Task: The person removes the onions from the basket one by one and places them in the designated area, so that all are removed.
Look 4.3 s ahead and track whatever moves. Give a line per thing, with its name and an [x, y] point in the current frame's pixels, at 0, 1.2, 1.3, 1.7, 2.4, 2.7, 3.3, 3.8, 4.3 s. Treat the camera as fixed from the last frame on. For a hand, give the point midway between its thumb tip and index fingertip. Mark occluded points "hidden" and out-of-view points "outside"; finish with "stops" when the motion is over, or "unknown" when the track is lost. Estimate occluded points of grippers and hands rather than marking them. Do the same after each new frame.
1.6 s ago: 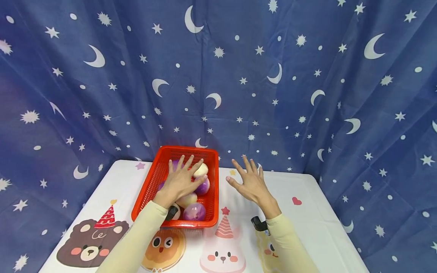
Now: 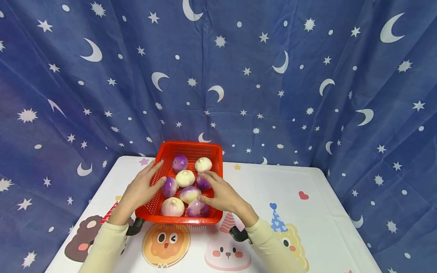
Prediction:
purple and cream oval onion: [190, 195] [190, 195] [189, 195] [188, 195] [187, 194] [188, 190] [193, 183] [203, 177] [219, 171]
left hand: [163, 170] [151, 182] stops
right hand: [198, 185] [187, 189] [186, 190] [186, 192] [186, 192] [186, 189] [192, 181] [204, 175] [219, 170]

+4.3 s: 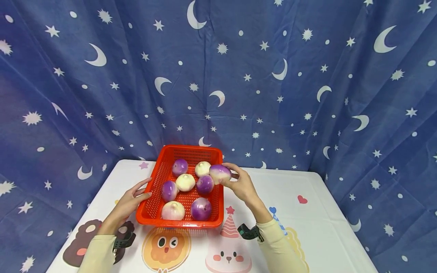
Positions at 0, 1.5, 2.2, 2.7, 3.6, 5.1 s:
purple and cream oval onion: [220, 174] [234, 170] [237, 173] stops
right hand: [220, 173] [233, 169] [237, 171] [237, 171] [240, 163] [215, 177]

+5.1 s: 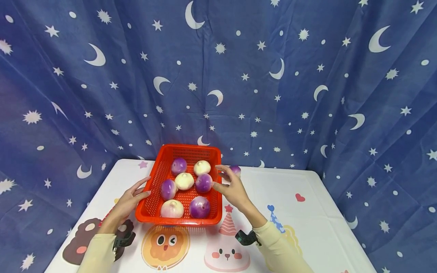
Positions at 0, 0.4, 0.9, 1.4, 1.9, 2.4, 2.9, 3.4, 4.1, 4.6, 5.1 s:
round purple onion: [199, 207] [199, 207] [199, 207] [199, 207] [197, 206] [194, 203] [191, 202] [190, 197] [194, 187] [199, 184] [209, 180]
right hand: [213, 175] [203, 180] [195, 190] [189, 197] [188, 200] [188, 202] [186, 202] [185, 196] [189, 186] [195, 183] [205, 179]

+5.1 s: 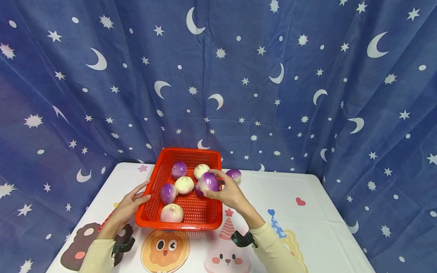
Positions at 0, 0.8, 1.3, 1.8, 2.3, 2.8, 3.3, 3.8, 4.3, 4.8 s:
round purple onion: [209, 184] [228, 184] [237, 185] [247, 182] [250, 179] stops
right hand: [205, 182] [225, 183] [235, 183] [245, 180] [248, 177] [251, 176] [250, 177] [250, 177] [254, 177] [256, 173]

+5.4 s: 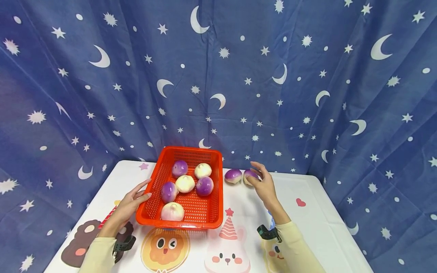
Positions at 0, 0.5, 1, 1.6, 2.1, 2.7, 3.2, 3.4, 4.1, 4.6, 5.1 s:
right hand: [248, 169] [238, 168] [224, 173] [205, 184] [192, 192] [180, 199] [174, 204] [172, 206] [171, 210] [173, 209] [171, 206]

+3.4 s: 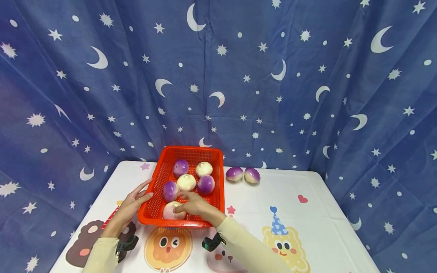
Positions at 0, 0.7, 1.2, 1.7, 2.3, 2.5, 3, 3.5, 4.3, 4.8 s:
pale pinkish-white onion: [174, 212] [173, 212] [175, 212] [174, 210] [174, 204] [176, 202] [181, 197] [192, 195] [218, 192] [230, 191]
right hand: [173, 205] [172, 209] [174, 208] [172, 205] [174, 198] [176, 196] [183, 191] [193, 190] [220, 187] [231, 186]

